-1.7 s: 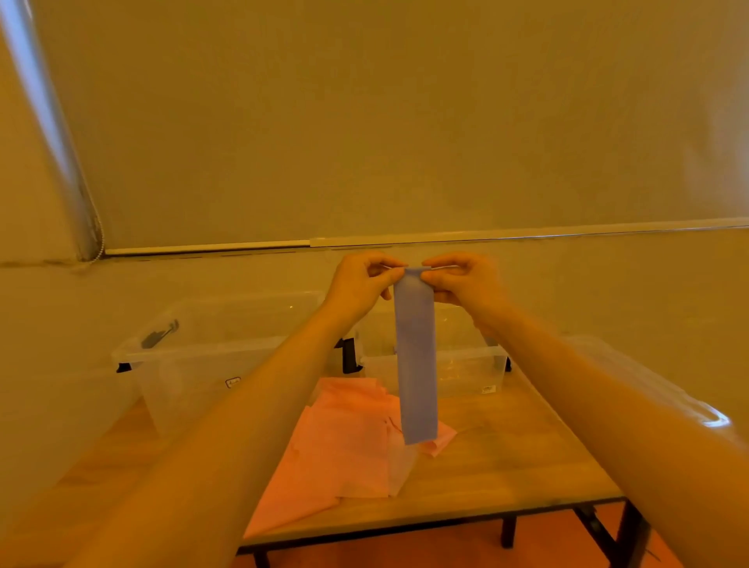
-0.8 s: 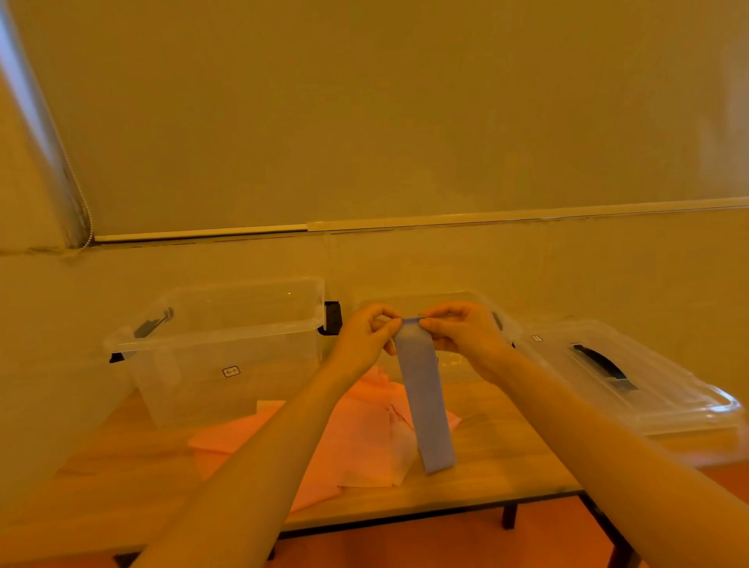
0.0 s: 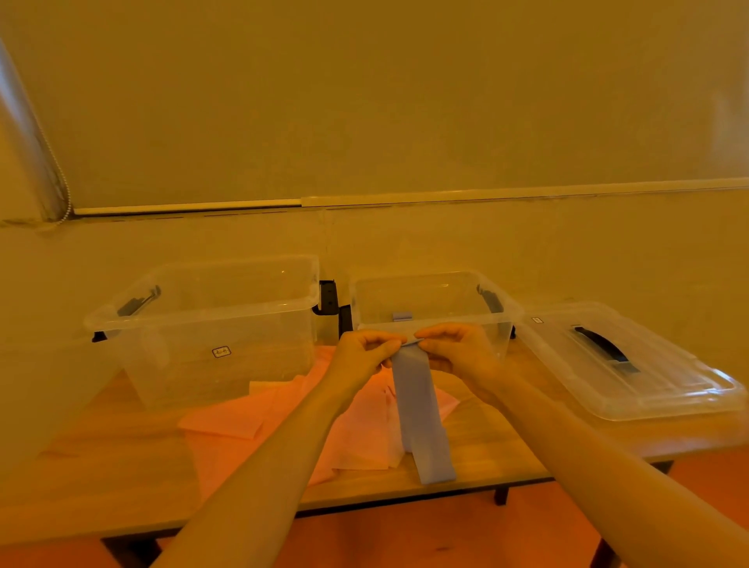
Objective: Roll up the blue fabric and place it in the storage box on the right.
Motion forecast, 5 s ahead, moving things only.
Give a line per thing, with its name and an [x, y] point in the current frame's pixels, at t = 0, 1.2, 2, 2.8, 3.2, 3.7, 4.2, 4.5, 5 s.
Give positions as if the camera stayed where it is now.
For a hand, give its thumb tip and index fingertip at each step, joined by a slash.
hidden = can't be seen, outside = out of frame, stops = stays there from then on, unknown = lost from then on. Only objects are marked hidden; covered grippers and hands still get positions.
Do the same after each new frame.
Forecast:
blue fabric strip: [419, 408] [427, 385] [444, 403] [422, 403] [439, 411] [437, 410] [427, 411] [415, 409] [406, 405]
left hand: [398, 341]/[405, 339] [413, 306]/[422, 303] [417, 307]/[421, 312] [416, 321]/[420, 320] [413, 327]/[416, 331] [410, 335]/[414, 338] [401, 343]/[404, 342] stops
right hand: [420, 345]/[415, 337] [431, 309]/[432, 303] [438, 315]/[439, 307] [439, 322]/[439, 320] [436, 337]/[434, 326] [434, 343]/[433, 331] [430, 350]/[428, 341] [426, 347]/[423, 340] [424, 348]/[421, 343]

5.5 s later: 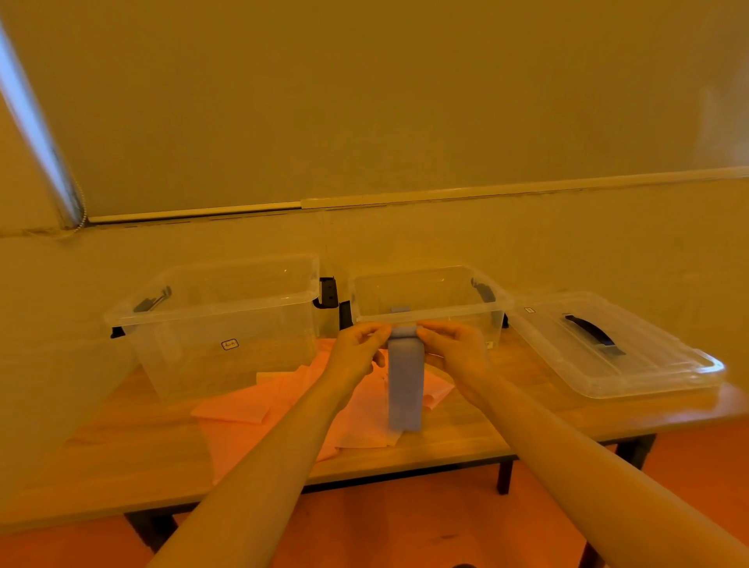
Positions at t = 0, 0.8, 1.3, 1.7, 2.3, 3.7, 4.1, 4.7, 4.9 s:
left hand: [385, 325]/[392, 325] [398, 331]/[399, 325] [392, 342]/[393, 338] [393, 336]/[394, 337] [386, 347]/[387, 328] [387, 340]/[392, 337] [389, 345]/[392, 344] stops
right hand: [417, 328]/[417, 321] [425, 335]/[427, 322] [418, 343]/[417, 331] [415, 343]/[414, 331] [414, 339]/[414, 333] [413, 339]/[412, 334] [411, 352]/[410, 339] [414, 355]/[414, 342] [408, 363]/[408, 352]

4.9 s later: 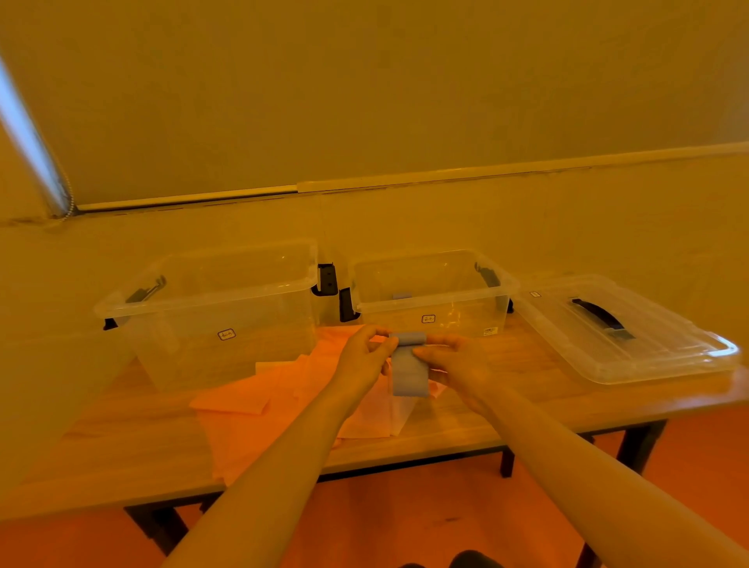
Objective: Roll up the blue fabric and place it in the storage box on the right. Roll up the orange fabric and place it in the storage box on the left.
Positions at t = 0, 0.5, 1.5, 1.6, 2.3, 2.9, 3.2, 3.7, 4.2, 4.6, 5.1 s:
blue fabric strip: [410, 363] [413, 361] [415, 351] [414, 351] [412, 343] [416, 272] [423, 262] [423, 284] [424, 293] stops
left hand: [395, 335]/[395, 334] [396, 337]/[395, 333] [402, 339]/[408, 338] [402, 343]/[407, 341] [400, 337]/[407, 322] [407, 272]/[410, 266] [415, 263]/[418, 260] [417, 286]/[420, 280] [413, 294]/[419, 287] [412, 286]/[413, 279] [411, 250]/[410, 244]
right hand: [412, 351]/[411, 339] [418, 347]/[412, 338] [425, 348]/[420, 333] [424, 349]/[420, 335] [421, 343]/[423, 328] [425, 270]/[428, 264] [425, 261]/[431, 256] [424, 285]/[428, 278] [424, 294]/[429, 286] [425, 289]/[429, 285] [426, 245]/[430, 241]

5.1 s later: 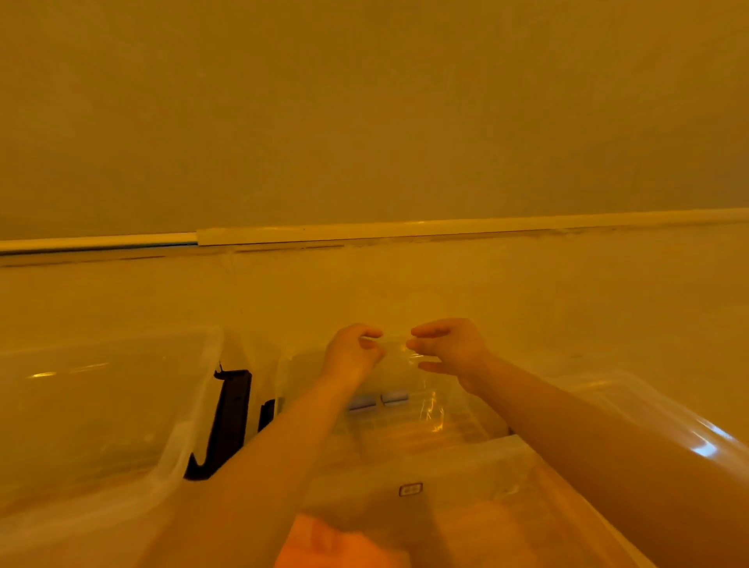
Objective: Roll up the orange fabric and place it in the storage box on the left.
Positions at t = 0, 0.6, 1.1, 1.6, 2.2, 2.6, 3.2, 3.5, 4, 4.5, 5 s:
orange fabric sheet: [325, 545] [325, 545] [325, 545] [292, 542] [299, 529] [294, 506] [296, 529] [295, 530] [295, 527] [287, 491] [292, 523]
left hand: [381, 347]/[379, 335] outside outside outside outside outside outside outside outside outside outside
right hand: [406, 345]/[411, 335] outside outside outside outside outside outside outside outside outside outside

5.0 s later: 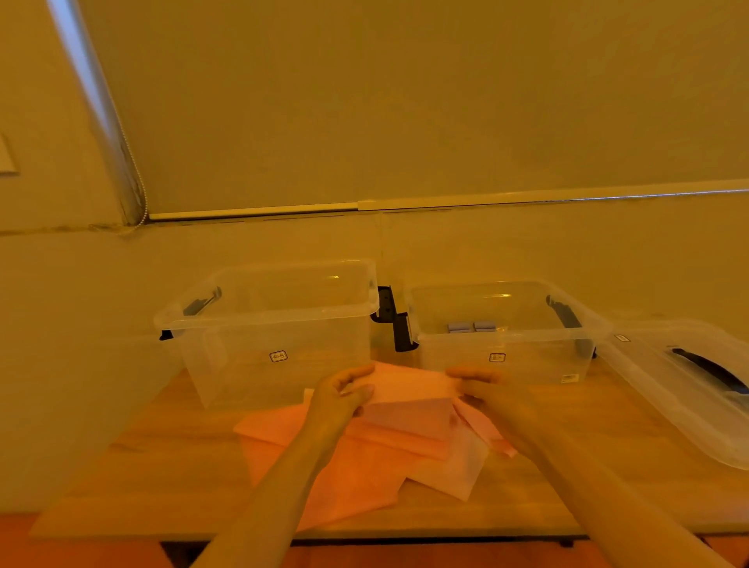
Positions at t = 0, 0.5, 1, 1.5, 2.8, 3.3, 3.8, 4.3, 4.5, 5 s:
orange fabric sheet: [407, 402] [410, 403] [409, 409] [408, 408] [408, 408] [407, 407] [397, 410] [399, 416] [400, 418] [403, 422]
left hand: [372, 382]/[373, 362] [381, 408]/[381, 388] [373, 431]/[380, 394] [377, 406]/[378, 408] [373, 413]/[374, 395] [365, 398]/[369, 392] [343, 403]/[347, 399] [348, 403]/[347, 398] [348, 407]/[351, 402] [355, 422]/[354, 408]
right hand: [453, 383]/[446, 369] [447, 413]/[447, 391] [452, 405]/[449, 398] [452, 403]/[450, 396] [450, 409]/[451, 397] [449, 407]/[450, 398] [438, 405]/[436, 397] [449, 401]/[452, 394] [453, 409]/[447, 398] [453, 417]/[449, 403]

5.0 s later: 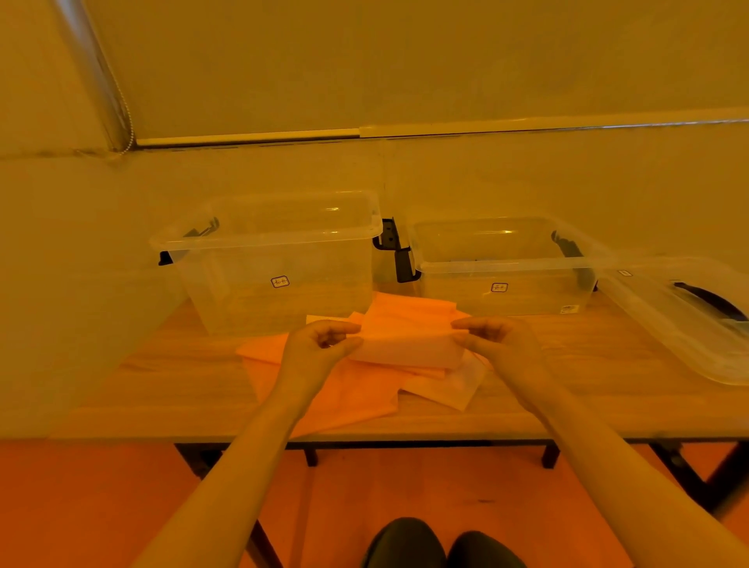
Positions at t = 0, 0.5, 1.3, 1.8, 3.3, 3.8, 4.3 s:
left hand: [358, 338]/[357, 324] [353, 335]/[354, 332] [354, 348]/[358, 336] [351, 336]/[352, 334] [352, 342]/[359, 337] [367, 346]/[370, 340] [363, 344]/[368, 340]
right hand: [455, 334]/[452, 320] [451, 333]/[446, 327] [443, 344]/[443, 329] [444, 335]/[444, 329] [452, 346]/[452, 332] [456, 344]/[458, 335] [459, 345]/[459, 337]

